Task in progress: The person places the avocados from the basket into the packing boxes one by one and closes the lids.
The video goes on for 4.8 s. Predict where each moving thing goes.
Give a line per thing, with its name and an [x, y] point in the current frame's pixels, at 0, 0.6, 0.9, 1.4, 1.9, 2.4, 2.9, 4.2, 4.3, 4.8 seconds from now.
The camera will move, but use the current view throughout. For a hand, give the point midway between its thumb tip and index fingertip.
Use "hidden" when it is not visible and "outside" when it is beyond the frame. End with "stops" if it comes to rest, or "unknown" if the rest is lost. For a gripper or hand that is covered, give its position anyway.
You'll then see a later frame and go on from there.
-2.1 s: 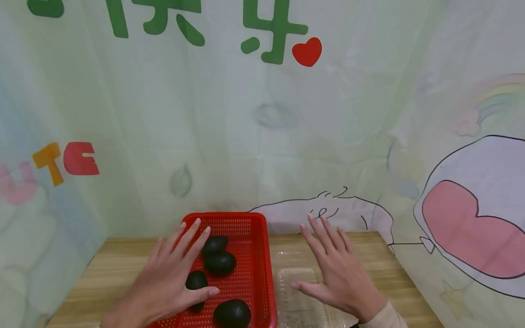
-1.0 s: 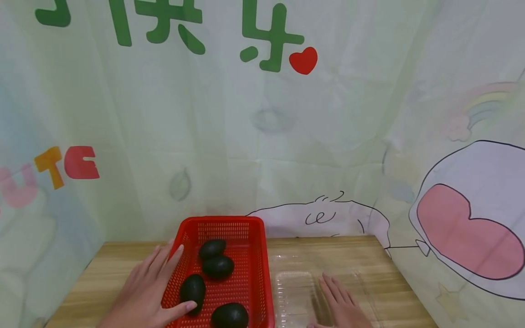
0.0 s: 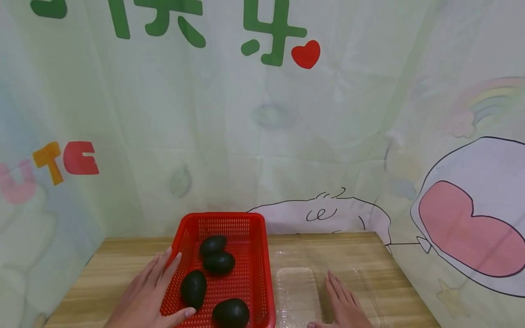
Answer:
dark green avocado: [194, 290] [194, 290] [194, 290] [194, 290] [194, 290] [199, 295] [197, 305] [199, 305] stops
left hand: [182, 276] [185, 283] [192, 280] [200, 279] [201, 287] [198, 296] [194, 306] [196, 303] stops

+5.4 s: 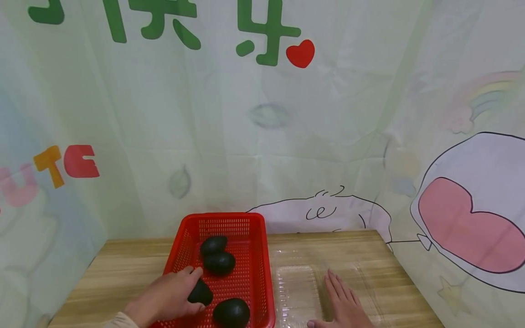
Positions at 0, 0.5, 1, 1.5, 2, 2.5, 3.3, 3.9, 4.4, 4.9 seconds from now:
dark green avocado: [199, 292] [204, 285] [218, 280] [236, 274] [256, 272] [274, 276] [311, 294] [316, 301] stops
left hand: [197, 291] [203, 283] [215, 277] [232, 272] [248, 276] [266, 279] [302, 296] [307, 300] [302, 302] [303, 300]

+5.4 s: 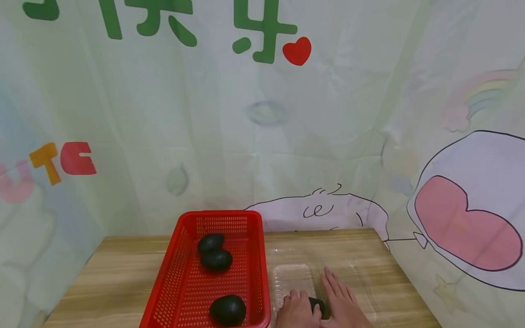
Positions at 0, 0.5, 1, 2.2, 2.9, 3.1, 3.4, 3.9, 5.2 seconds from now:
left hand: [302, 303] [306, 299] [310, 284] [244, 248] [233, 275] [230, 282] [229, 290] [228, 309] [222, 307]

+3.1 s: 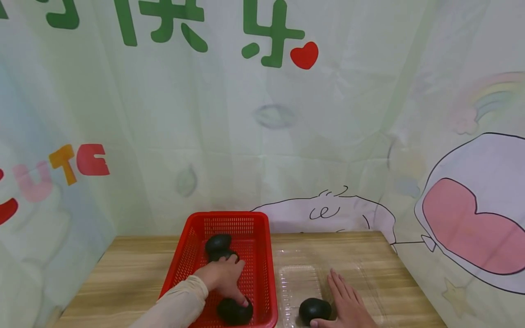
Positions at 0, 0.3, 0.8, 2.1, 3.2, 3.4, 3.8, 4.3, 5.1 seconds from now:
dark green avocado: [235, 311] [235, 311] [237, 312] [230, 306] [233, 282] [236, 276] [252, 259] [276, 255] [294, 281]
left hand: [237, 281] [236, 290] [235, 308] [229, 305] [233, 282] [235, 277] [250, 259] [273, 257] [287, 283]

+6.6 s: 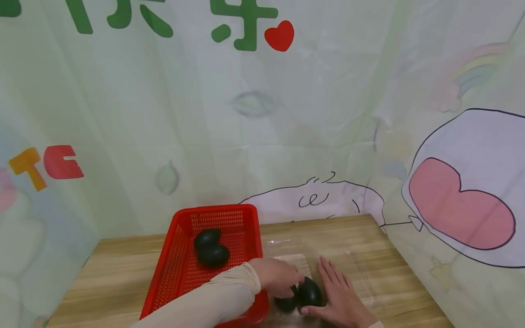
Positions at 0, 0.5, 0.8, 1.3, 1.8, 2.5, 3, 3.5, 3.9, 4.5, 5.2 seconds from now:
dark green avocado: [213, 255] [213, 255] [213, 255] [213, 255] [215, 257] [218, 258] [223, 268] [224, 269] [222, 270] [219, 271] [217, 262]
left hand: [285, 289] [254, 255] [230, 244] [211, 244] [212, 245] [215, 255] [219, 267] [218, 268] [216, 268] [214, 268] [212, 260]

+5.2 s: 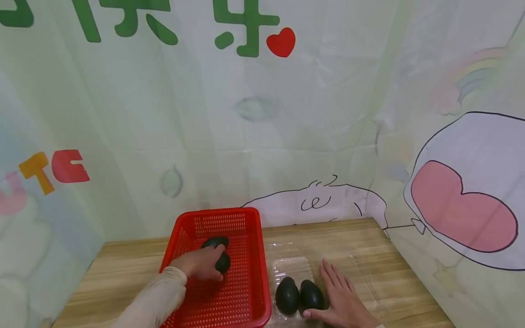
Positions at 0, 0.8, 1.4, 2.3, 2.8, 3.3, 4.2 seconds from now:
dark green avocado: [221, 263] [229, 245] [242, 243] [271, 253] [281, 261] [286, 270] [287, 276]
left hand: [216, 263] [224, 250] [236, 250] [262, 257] [271, 261] [277, 271] [277, 279]

